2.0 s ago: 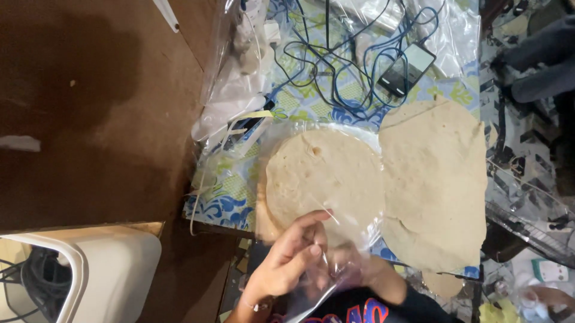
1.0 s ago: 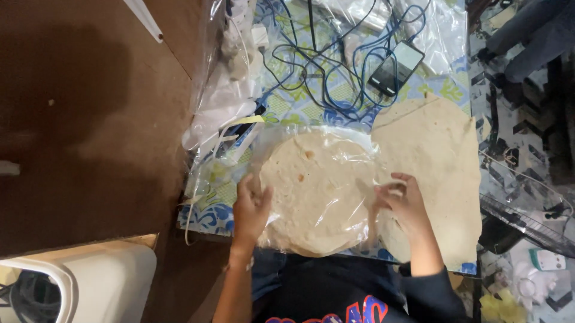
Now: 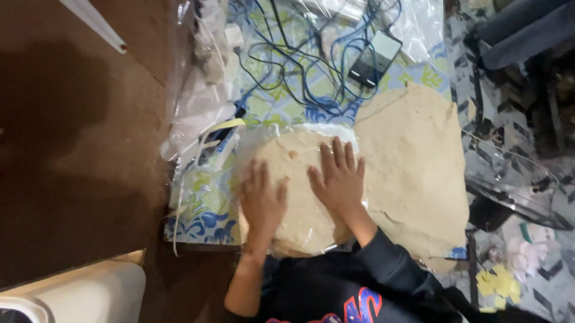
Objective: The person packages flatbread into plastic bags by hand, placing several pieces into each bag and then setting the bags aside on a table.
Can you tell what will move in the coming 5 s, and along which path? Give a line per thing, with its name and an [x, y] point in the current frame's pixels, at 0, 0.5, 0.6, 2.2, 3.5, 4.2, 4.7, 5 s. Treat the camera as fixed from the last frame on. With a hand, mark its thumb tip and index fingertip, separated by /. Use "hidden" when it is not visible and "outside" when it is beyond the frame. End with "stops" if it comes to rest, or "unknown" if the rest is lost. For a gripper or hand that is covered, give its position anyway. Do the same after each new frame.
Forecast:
round flatbread: [413, 193] [412, 193] [411, 192] [463, 248] [303, 194] stops
bundle of clear plastic sheets: [417, 29] [417, 29] [417, 29] [417, 29] [417, 29] [443, 34] outside outside
left hand: [280, 180]/[262, 161] [221, 199]/[220, 188] [221, 198]/[218, 188] [302, 244]/[280, 202] [234, 204]/[215, 191] [209, 202]/[203, 203] [219, 201]/[214, 201] [220, 199]/[217, 198]
right hand: [311, 169]/[324, 144] [410, 144]/[431, 133] [406, 141]/[419, 135] [460, 277]/[450, 256] [358, 170]/[354, 157] [426, 56]/[460, 47] [472, 15]/[487, 5] [490, 13]/[504, 1]

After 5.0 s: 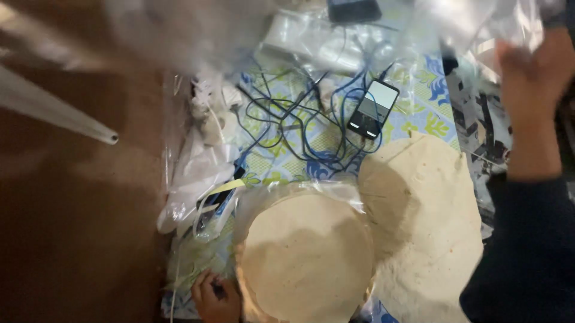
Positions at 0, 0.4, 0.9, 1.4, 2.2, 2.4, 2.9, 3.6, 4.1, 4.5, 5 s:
bundle of clear plastic sheets: [458, 22] [286, 209] [220, 112] [219, 109] [241, 115] stops
clear plastic sheet: hidden hidden hidden hidden [158, 286] [201, 322] [265, 281] [294, 249] [306, 285] [300, 265] [303, 263]
left hand: [217, 276]/[214, 275] [223, 284]/[215, 276] [213, 285]/[206, 281] [211, 284]/[205, 279] [209, 286]/[208, 279] [169, 314]/[168, 302] outside/[253, 288] [197, 235]/[189, 225] [282, 272]/[261, 242] [254, 274]/[250, 267] [248, 269]/[246, 260]
right hand: [479, 89]/[492, 76] [341, 176]/[349, 166] [261, 163]/[265, 159] [269, 144]/[270, 143] [177, 296]/[203, 284] [230, 287]/[256, 279] [279, 283]/[290, 288] [369, 270]/[364, 272] outside [361, 278]/[369, 284] [366, 258]/[362, 256]

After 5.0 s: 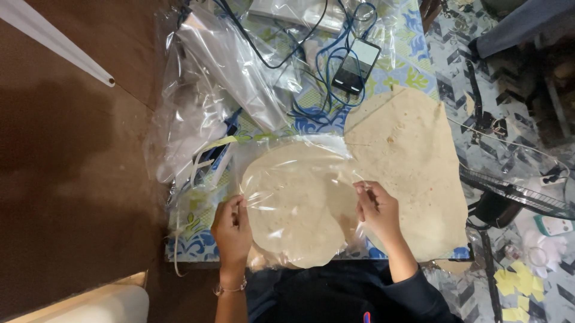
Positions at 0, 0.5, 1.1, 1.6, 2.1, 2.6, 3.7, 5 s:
clear plastic sheet: [296, 197] [292, 198] [295, 200] [291, 198] [285, 201] [285, 203] [298, 196] [302, 203]
left hand: [245, 203]/[243, 196] [243, 218]/[232, 207] [244, 211]/[242, 198] [235, 236]/[220, 217] [225, 253]/[213, 231] [226, 260]/[217, 240] [276, 193]/[267, 177] [227, 212]/[222, 199]
right hand: [357, 190]/[353, 190] [352, 196]/[353, 195] [345, 168]/[345, 163] [352, 212]/[363, 187] [352, 225]/[361, 197] [354, 225]/[365, 196] [322, 190]/[332, 165] [398, 178]/[389, 167]

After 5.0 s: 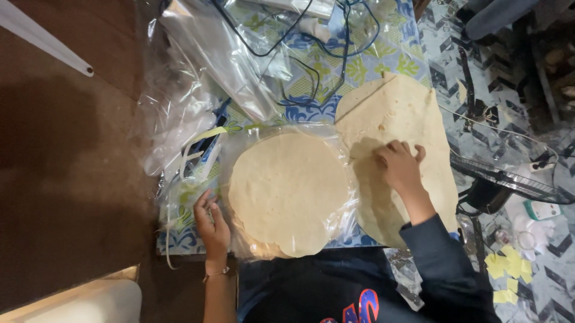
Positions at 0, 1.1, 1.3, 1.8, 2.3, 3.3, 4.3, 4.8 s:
round flatbread: [402, 184] [355, 299] [348, 320] [277, 193] [286, 199] [286, 193] stops
clear plastic sheet: hidden hidden hidden hidden hidden hidden [278, 204] [283, 192]
left hand: [214, 204]/[209, 191] [336, 290]/[320, 224] [295, 308]/[303, 276] [232, 202]/[230, 198] [254, 223]/[241, 215] [142, 127]/[146, 116] [223, 227]/[215, 211] [232, 202]/[232, 207]
right hand: [385, 166]/[376, 155] outside outside [327, 173]/[332, 159] [339, 197]/[337, 182] [348, 202]/[352, 181] [370, 163]/[356, 160] [334, 163]/[339, 164]

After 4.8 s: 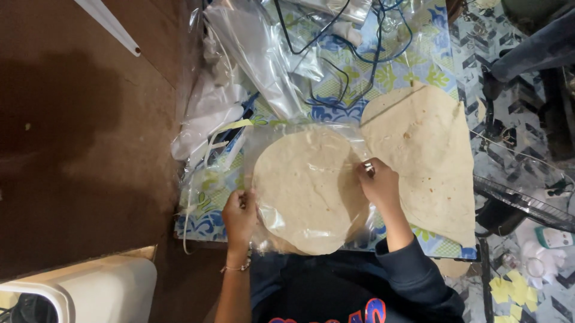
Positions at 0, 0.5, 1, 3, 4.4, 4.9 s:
round flatbread: [416, 145] [416, 145] [416, 145] [431, 277] [319, 185] [317, 186]
left hand: [252, 190]/[251, 195] [261, 228]/[253, 212] [296, 194]/[289, 175] [367, 295]/[346, 200] [289, 237]/[291, 233] [298, 205]/[300, 190]
right hand: [358, 165]/[362, 167] [369, 211]/[379, 188] [341, 179]/[352, 158] [546, 243]/[529, 224] [366, 222]/[364, 217] [359, 217]/[354, 206]

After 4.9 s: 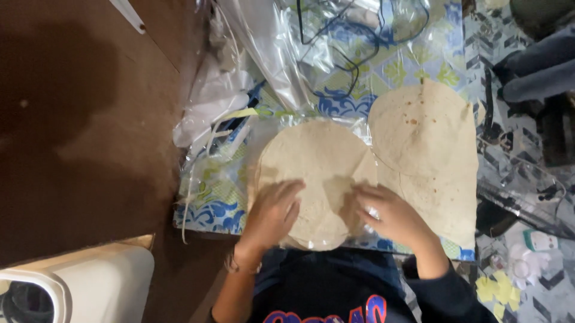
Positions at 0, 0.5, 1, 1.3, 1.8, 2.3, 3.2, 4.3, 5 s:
bundle of clear plastic sheets: [268, 54] [267, 33] outside [227, 39] [235, 51] [235, 51] [235, 51] [239, 47] [226, 55]
clear plastic sheet: hidden hidden hidden hidden [315, 59] [304, 176] [319, 195] [278, 187] [304, 215]
left hand: [299, 201]/[302, 185] [229, 194]/[231, 192] [225, 198]/[229, 195] [225, 198]/[229, 194] [223, 199]/[227, 196] [259, 187]/[262, 178] [322, 214]/[327, 212] [259, 234]/[259, 215] [279, 236]/[282, 202]
right hand: [359, 216]/[354, 204] [289, 90]/[309, 73] [303, 30]/[296, 11] [275, 111]/[269, 91] [352, 63]/[357, 65] [355, 186]/[357, 184] [350, 215]/[345, 207] [263, 64]/[254, 47] [332, 215]/[320, 205]

